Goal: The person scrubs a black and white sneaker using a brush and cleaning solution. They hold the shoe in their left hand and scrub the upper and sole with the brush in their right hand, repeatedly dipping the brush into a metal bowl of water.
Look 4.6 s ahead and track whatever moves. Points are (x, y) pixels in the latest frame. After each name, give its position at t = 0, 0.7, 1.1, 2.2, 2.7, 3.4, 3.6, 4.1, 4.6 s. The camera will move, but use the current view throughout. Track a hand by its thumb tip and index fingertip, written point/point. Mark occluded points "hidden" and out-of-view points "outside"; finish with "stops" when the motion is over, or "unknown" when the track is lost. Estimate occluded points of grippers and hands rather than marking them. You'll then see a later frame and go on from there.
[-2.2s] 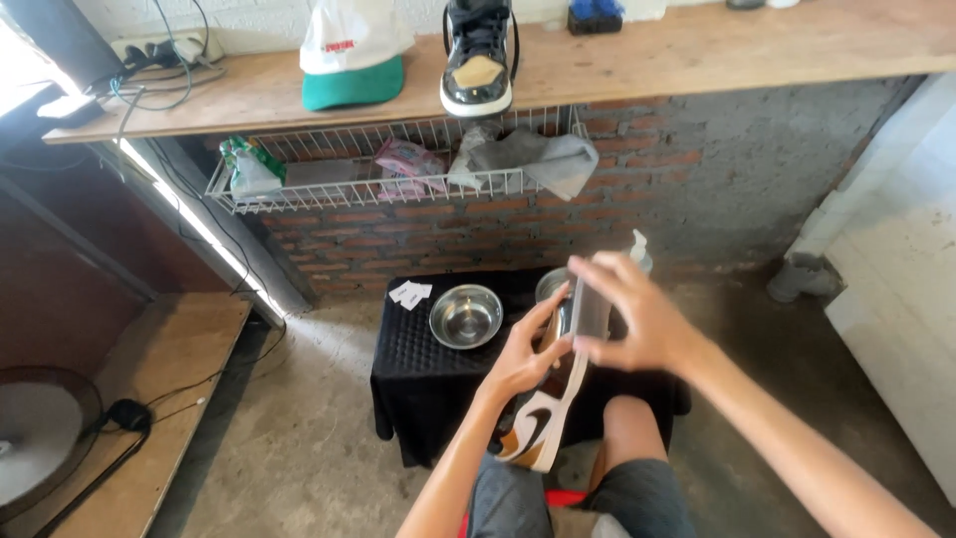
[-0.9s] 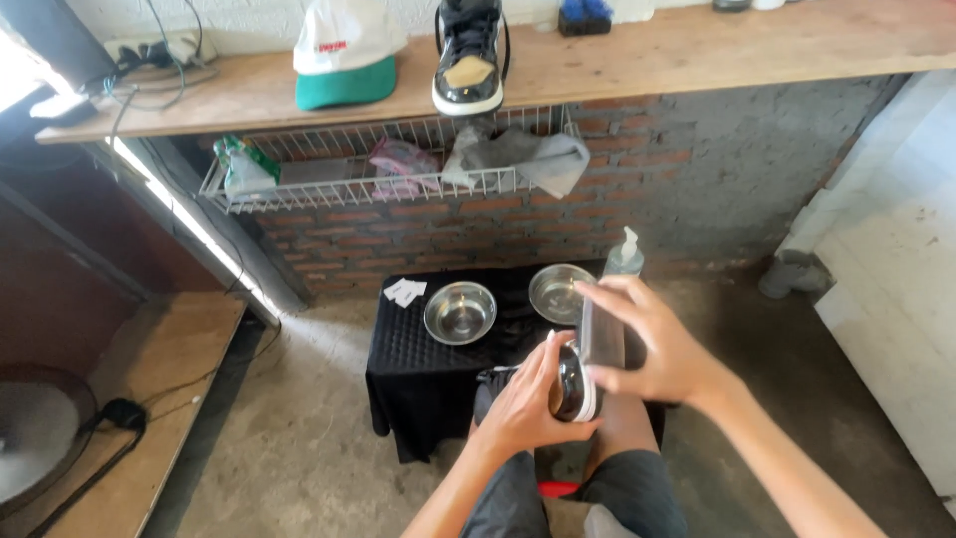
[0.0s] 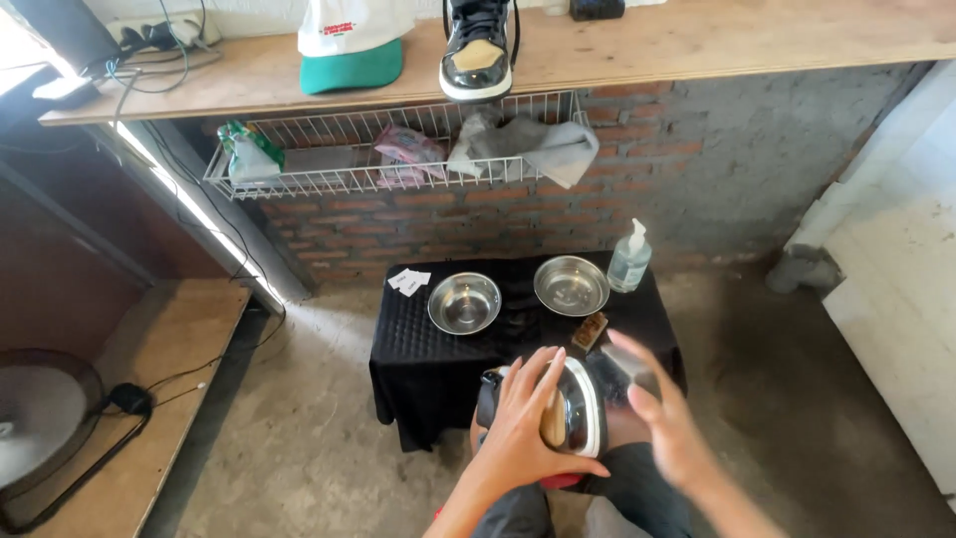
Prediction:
black, white and gold sneaker: (565, 409) (513, 478) (515, 453) (546, 356) (551, 357) (546, 336) (547, 338) (547, 336) (547, 322)
dark rectangular scrub brush: (621, 371) (575, 457) (579, 437) (579, 372) (598, 319) (577, 405) (584, 395) (573, 441) (594, 398)
left hand: (605, 477)/(563, 352) (528, 399)/(524, 393) (539, 380)/(531, 363) (565, 308)/(553, 289) (567, 299)/(558, 282) (552, 270)/(548, 259) (548, 264)/(545, 256) (542, 263)/(538, 257) (540, 257)/(525, 241)
right hand: (631, 388)/(610, 336) (579, 459)/(569, 421) (592, 447)/(563, 402) (567, 420)/(557, 344) (573, 368)/(581, 289) (568, 437)/(558, 367) (562, 436)/(570, 358) (579, 475)/(554, 409) (577, 437)/(595, 356)

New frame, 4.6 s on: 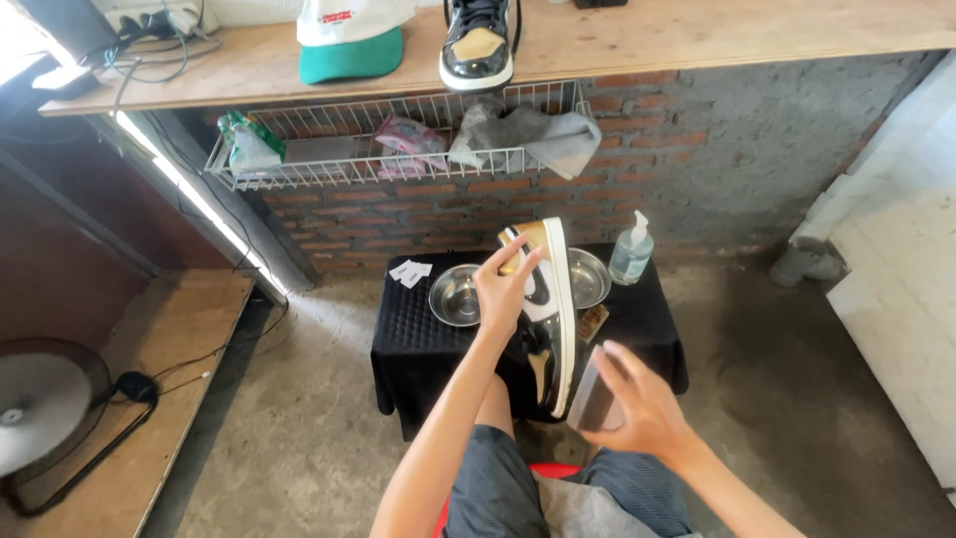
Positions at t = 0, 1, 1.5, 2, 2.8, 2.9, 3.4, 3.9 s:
black, white and gold sneaker: (547, 317) (542, 309) (575, 351) (582, 377) (579, 344) (570, 344) (573, 346) (574, 356)
dark rectangular scrub brush: (593, 393) (587, 396) (612, 344) (638, 318) (649, 321) (620, 356) (597, 381) (635, 312)
left hand: (540, 252)/(525, 236) (537, 256)/(509, 231) (599, 311)/(577, 270) (606, 340)/(593, 299) (594, 307)/(578, 264) (582, 295)/(567, 259) (583, 298)/(570, 271) (587, 295)/(577, 270)
right hand: (576, 432)/(595, 351) (581, 437)/(573, 364) (584, 387)/(599, 297) (605, 361)/(624, 274) (628, 339)/(672, 273) (587, 381)/(628, 312) (591, 418)/(563, 364) (599, 349)/(621, 267)

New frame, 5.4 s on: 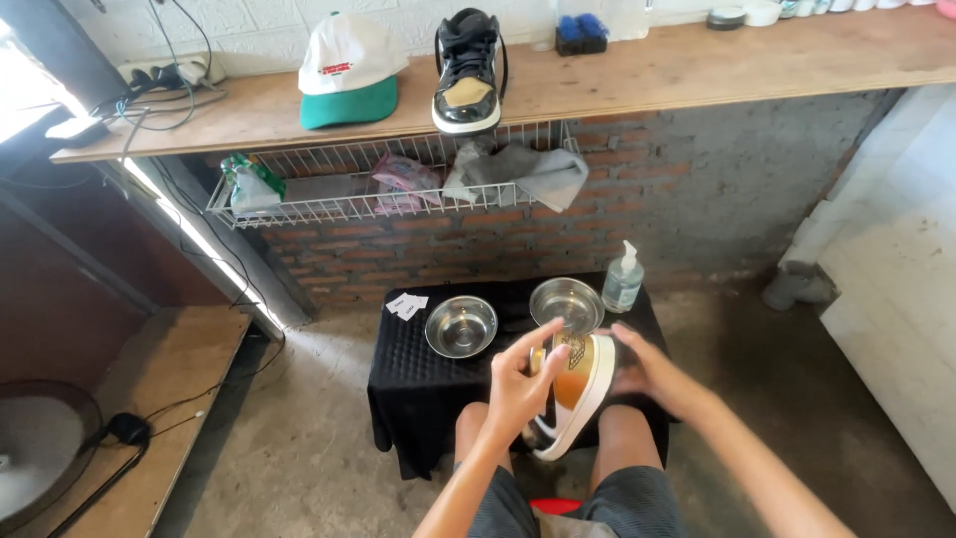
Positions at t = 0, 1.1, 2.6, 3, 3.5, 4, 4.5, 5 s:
black, white and gold sneaker: (574, 389) (575, 373) (557, 366) (558, 360) (561, 357) (561, 360) (564, 364) (568, 356)
dark rectangular scrub brush: (626, 366) (618, 366) (587, 446) (600, 421) (585, 439) (618, 385) (611, 417) (596, 445)
left hand: (572, 348)/(567, 314) (581, 358)/(554, 326) (567, 354)/(546, 328) (574, 355)/(545, 326) (567, 341)/(544, 317) (566, 346)/(543, 320) (568, 347)/(546, 324) (578, 341)/(548, 315)
right hand: (612, 318)/(589, 330) (634, 341)/(608, 339) (585, 493)/(559, 436) (609, 466)/(574, 401) (573, 472)/(562, 419) (586, 422)/(614, 348) (597, 457)/(593, 393) (595, 480)/(564, 435)

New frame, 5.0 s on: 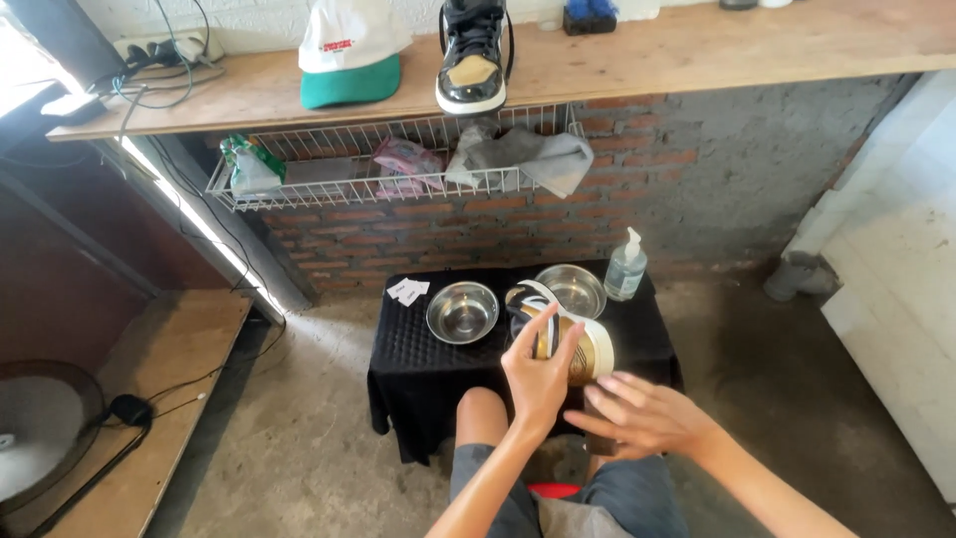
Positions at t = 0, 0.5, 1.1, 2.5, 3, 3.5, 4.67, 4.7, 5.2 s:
black, white and gold sneaker: (574, 341) (572, 351) (562, 348) (528, 333) (538, 356) (543, 326) (546, 368) (545, 369) (526, 366)
dark rectangular scrub brush: (600, 429) (636, 335) (626, 325) (583, 331) (580, 331) (594, 358) (609, 368) (605, 366) (596, 366)
left hand: (584, 326)/(555, 300) (580, 340)/(554, 311) (565, 339)/(542, 312) (550, 366)/(538, 348) (549, 388)/(534, 363) (561, 385)/(543, 375) (558, 334)/(528, 271) (560, 338)/(530, 272) (532, 310)/(506, 278)
right hand: (598, 463)/(568, 419) (601, 366)/(624, 288) (598, 356)/(619, 281) (573, 346)/(567, 309) (569, 351)/(557, 305) (608, 345)/(587, 378) (572, 366)/(591, 345) (570, 367)/(590, 345) (585, 392)/(596, 340)

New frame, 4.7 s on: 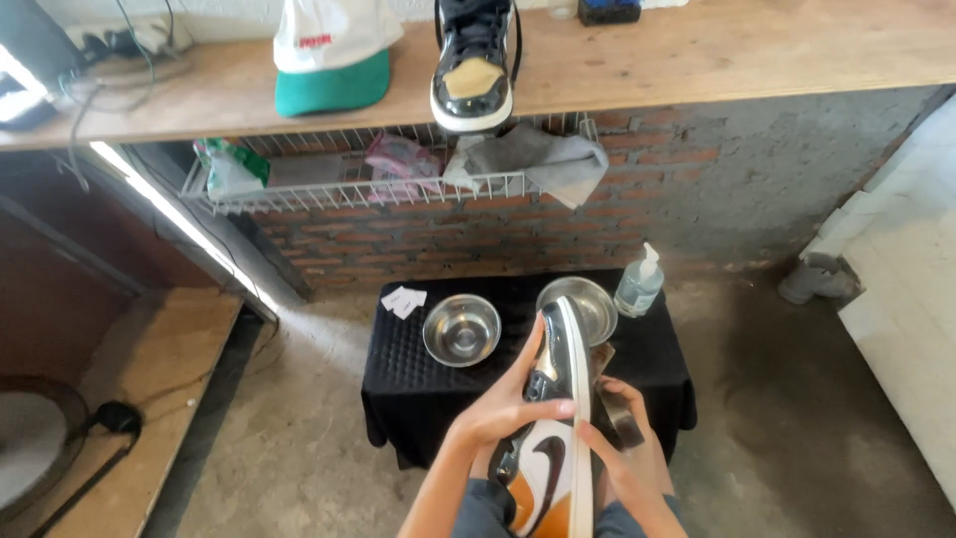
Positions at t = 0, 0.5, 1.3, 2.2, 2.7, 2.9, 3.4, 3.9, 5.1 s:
black, white and gold sneaker: (553, 433) (531, 422) (542, 449) (548, 451) (546, 463) (544, 456) stops
dark rectangular scrub brush: (618, 418) (611, 427) (590, 395) (596, 373) (588, 414) (588, 386) (598, 376) (598, 409) (592, 397)
left hand: (571, 404)/(537, 312) (539, 363)/(509, 313) (568, 413)/(542, 341) (571, 418)/(534, 340) (569, 431)/(541, 348) (567, 422)/(536, 342) (576, 416)/(544, 334) (573, 416)/(549, 330) (570, 420)/(539, 338)
right hand: (580, 420)/(602, 391) (598, 461)/(610, 393) (572, 438)/(572, 352) (582, 410)/(575, 320) (580, 461)/(556, 386) (573, 437)/(556, 355) (581, 422)/(556, 350) (598, 454)/(560, 387) (579, 442)/(559, 353)

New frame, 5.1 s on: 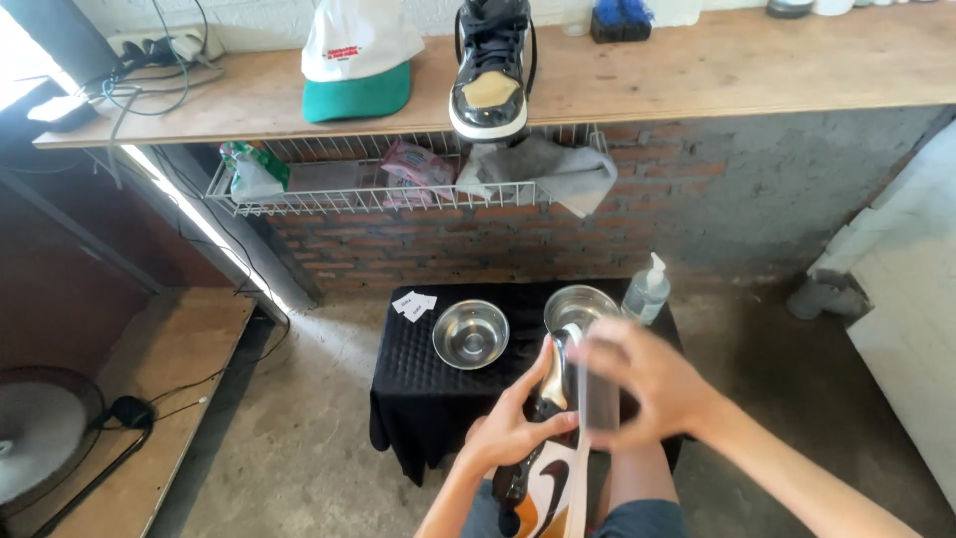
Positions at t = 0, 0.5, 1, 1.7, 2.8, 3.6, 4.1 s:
black, white and gold sneaker: (550, 445) (558, 457) (544, 449) (535, 446) (561, 457) (546, 455) (532, 459)
dark rectangular scrub brush: (597, 395) (604, 333) (590, 415) (594, 383) (612, 365) (608, 372) (604, 349)
left hand: (576, 417)/(547, 339) (585, 431)/(561, 351) (572, 421)/(545, 339) (552, 399)/(531, 334) (579, 457)/(566, 370) (545, 447)/(539, 371) (507, 436)/(525, 402)
right hand: (584, 438)/(566, 351) (588, 378)/(582, 298) (586, 465)/(557, 390) (576, 422)/(575, 330) (599, 403)/(576, 316) (590, 394)/(601, 322) (588, 358)/(608, 314)

